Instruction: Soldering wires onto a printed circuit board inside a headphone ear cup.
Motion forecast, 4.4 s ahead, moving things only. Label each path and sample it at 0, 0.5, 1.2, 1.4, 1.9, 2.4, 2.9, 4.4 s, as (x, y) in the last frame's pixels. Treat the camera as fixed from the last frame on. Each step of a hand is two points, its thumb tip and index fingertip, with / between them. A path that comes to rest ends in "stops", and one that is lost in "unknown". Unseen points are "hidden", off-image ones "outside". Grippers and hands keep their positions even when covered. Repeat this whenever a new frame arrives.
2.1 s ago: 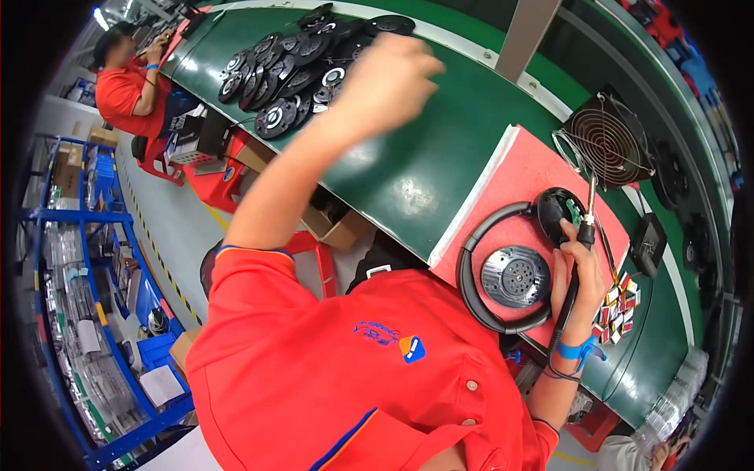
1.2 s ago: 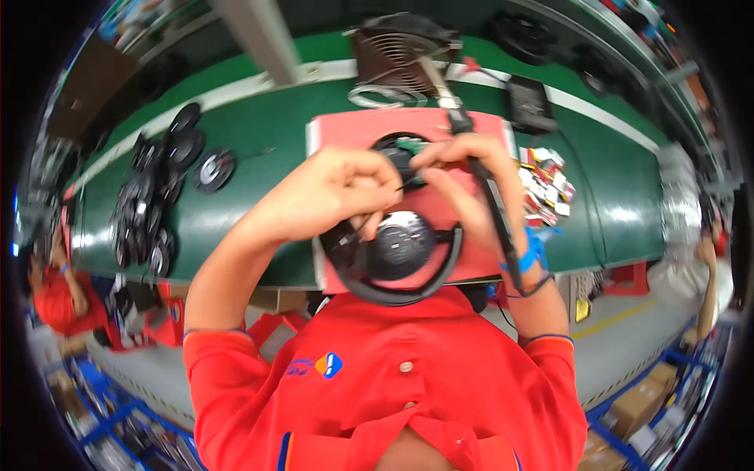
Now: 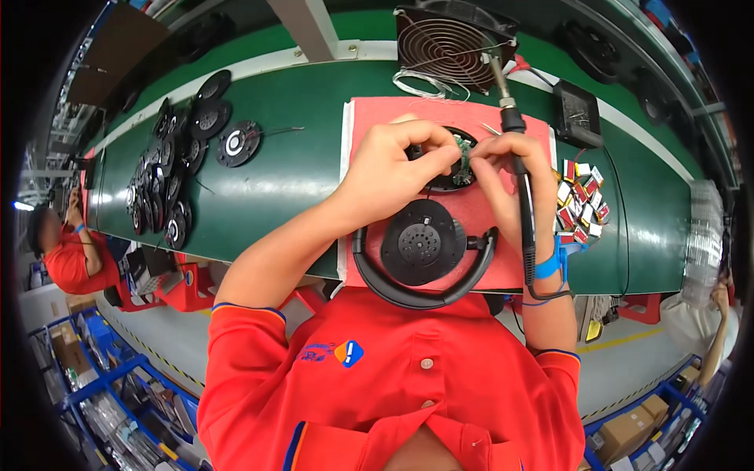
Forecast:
black soldering iron: (516, 141) (518, 138) (516, 140) (515, 140) (514, 140) (515, 140) (544, 139) (529, 198)
left hand: (454, 155)/(453, 156) (456, 164)/(455, 156) (456, 161)/(454, 157) (458, 160)/(454, 158) (455, 161)/(453, 159) (456, 155)/(454, 151) (476, 152)/(472, 148) (447, 151)/(443, 148)
right hand: (477, 163)/(488, 148) (476, 161)/(491, 143) (473, 164)/(488, 143) (473, 164)/(487, 144) (471, 162)/(486, 142) (472, 161)/(487, 142) (491, 154)/(518, 136) (541, 188)/(517, 187)

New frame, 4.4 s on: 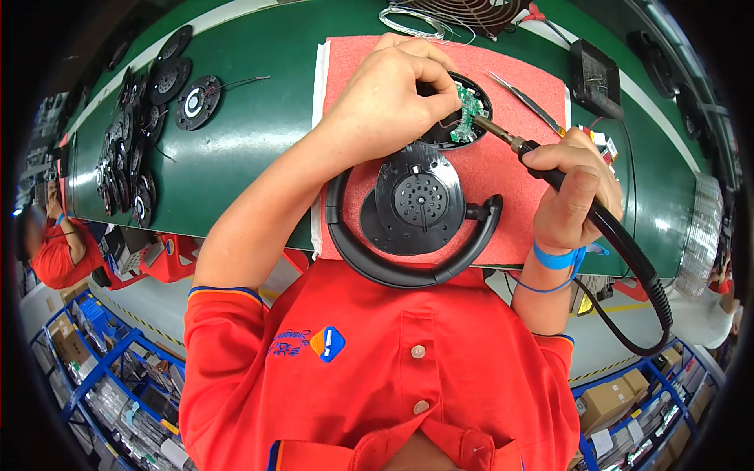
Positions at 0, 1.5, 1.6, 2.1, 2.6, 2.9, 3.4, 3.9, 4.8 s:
black soldering iron: (554, 173) (572, 164) (572, 162) (575, 161) (577, 162) (577, 162) (578, 157) (546, 113) (497, 97)
left hand: (450, 102)/(445, 98) (452, 103)/(450, 97) (452, 100)/(448, 95) (455, 100)/(450, 94) (453, 102)/(449, 93) (457, 102)/(454, 95) (457, 98)/(451, 96) (459, 97)/(454, 94) (463, 98)/(458, 87)
right hand: (574, 167)/(537, 156) (617, 178)/(557, 143) (616, 177)/(556, 141) (608, 166)/(558, 141) (609, 167)/(561, 141) (608, 168)/(562, 143) (600, 171)/(564, 135) (495, 119)/(512, 102) (475, 113)/(470, 85)

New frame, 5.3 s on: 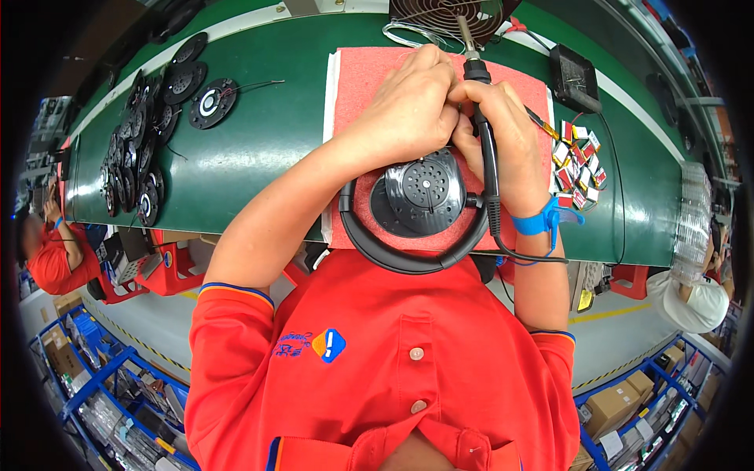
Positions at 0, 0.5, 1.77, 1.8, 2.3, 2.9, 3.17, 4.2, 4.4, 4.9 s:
black soldering iron: (481, 100) (499, 97) (559, 154) (557, 157) (537, 156) (536, 155) (535, 154) (540, 159) stops
left hand: (451, 100)/(449, 88) (457, 112)/(458, 107) (446, 110)/(441, 106) (445, 109)/(440, 106) (445, 110)/(440, 109) (444, 109)/(440, 108) (444, 109)/(440, 109) (444, 110)/(440, 108) (442, 110)/(437, 108) (440, 112)/(433, 109)
right hand: (465, 117)/(460, 93) (476, 114)/(475, 90) (593, 162)/(546, 131) (592, 158)/(544, 134) (553, 138)/(522, 146) unknown

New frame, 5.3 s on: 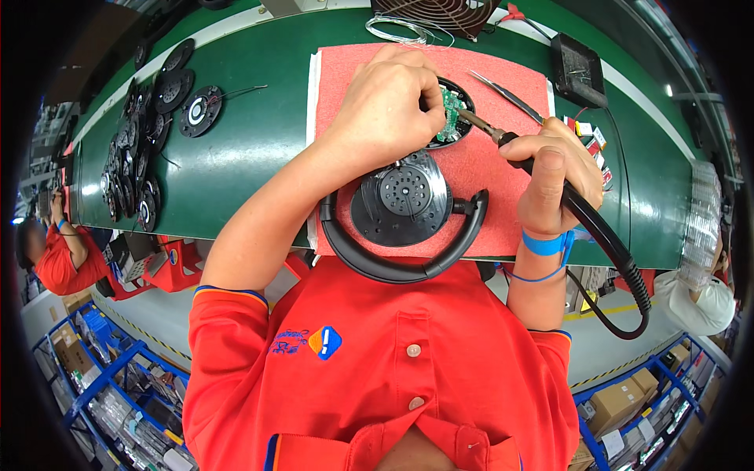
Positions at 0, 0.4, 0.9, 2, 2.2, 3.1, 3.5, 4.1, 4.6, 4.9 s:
right hand: (541, 144)/(513, 148) (545, 146)/(516, 149) (550, 146)/(517, 153) (531, 148)/(507, 154) (541, 149)/(511, 155) (549, 148)/(517, 151) (555, 152)/(520, 152) (536, 154)/(507, 156) (534, 151)/(507, 156) (525, 145)/(507, 156)

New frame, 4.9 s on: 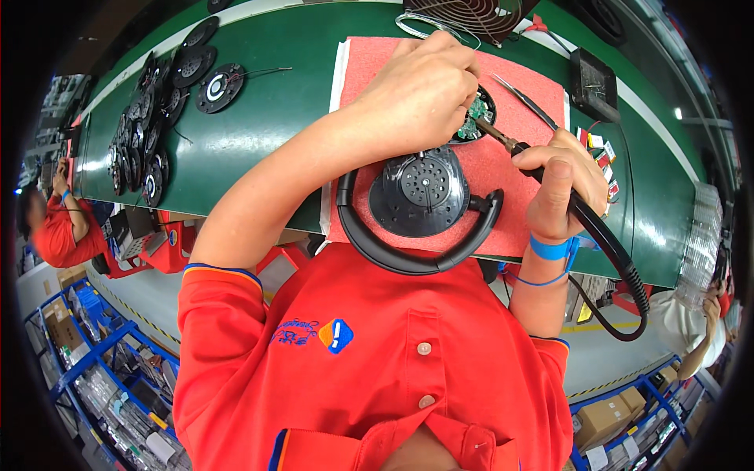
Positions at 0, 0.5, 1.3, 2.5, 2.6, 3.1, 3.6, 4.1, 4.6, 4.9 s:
black soldering iron: (544, 175) (545, 177) (543, 123) (548, 170) (547, 169) (559, 175) (500, 238) (631, 242) (613, 38) outside
black headphones with open ear cup: (421, 172) (421, 172) (421, 172) (421, 172) (421, 172) (421, 172) (417, 171) (580, 139) (634, 37) (631, 34)
black speaker disc with wires: (396, 208) (396, 208) (396, 208) (396, 208) (396, 208) (396, 208) (396, 208) (567, 162) hidden hidden
left hand: (457, 105)/(449, 103) (457, 104)/(449, 103) (460, 108)/(463, 105) (457, 109)/(454, 107) (457, 108)/(454, 107) (456, 107)/(454, 105) (452, 113)/(450, 110) (329, 76)/(329, 73) (344, 87)/(339, 84) (348, 88)/(346, 86)
right hand: (545, 149)/(526, 159) (558, 155)/(529, 160) (520, 121)/(515, 109) (568, 153)/(527, 154) (565, 152)/(526, 154) (585, 168)/(538, 158) (456, 267)/(472, 252) (579, 245)/(604, 251) (595, 32)/(606, 24) (513, 2)/outside

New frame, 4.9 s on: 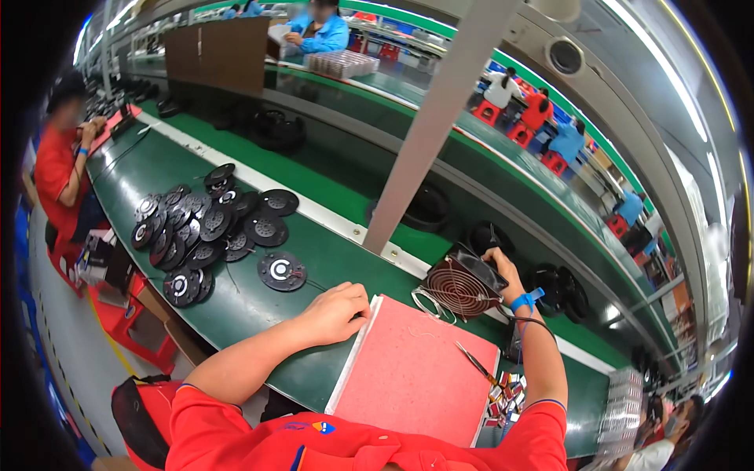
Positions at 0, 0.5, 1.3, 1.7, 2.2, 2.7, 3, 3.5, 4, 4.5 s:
black soldering iron: (496, 266) (566, 272) (510, 367) (491, 364) (498, 365) (468, 397) (474, 377) (482, 365) (483, 359) (480, 358)
black headphones with open ear cup: (488, 244) (535, 274) (405, 381) (415, 382) (417, 390) (410, 396) stops
black speaker disc with wires: (282, 271) (282, 271) (282, 271) (282, 271) (282, 271) (321, 280) (381, 395) (393, 393) stops
left hand: (362, 319)/(362, 317) (363, 312)/(361, 312) (341, 385)/(344, 366) (354, 405)/(370, 384) (423, 385)/(424, 369) (334, 293)/(331, 292) (411, 375)/(401, 376) (432, 378)/(422, 378) (444, 370)/(441, 369) (439, 366)/(439, 365)
right hand: (482, 274)/(488, 259) (552, 278)/(560, 271) (487, 379)/(497, 378) (481, 372)/(482, 365) (485, 372)/(488, 365) (449, 400)/(454, 402) (438, 389)/(457, 382) (448, 376)/(466, 367) (448, 370)/(467, 362) (447, 368)/(465, 359)

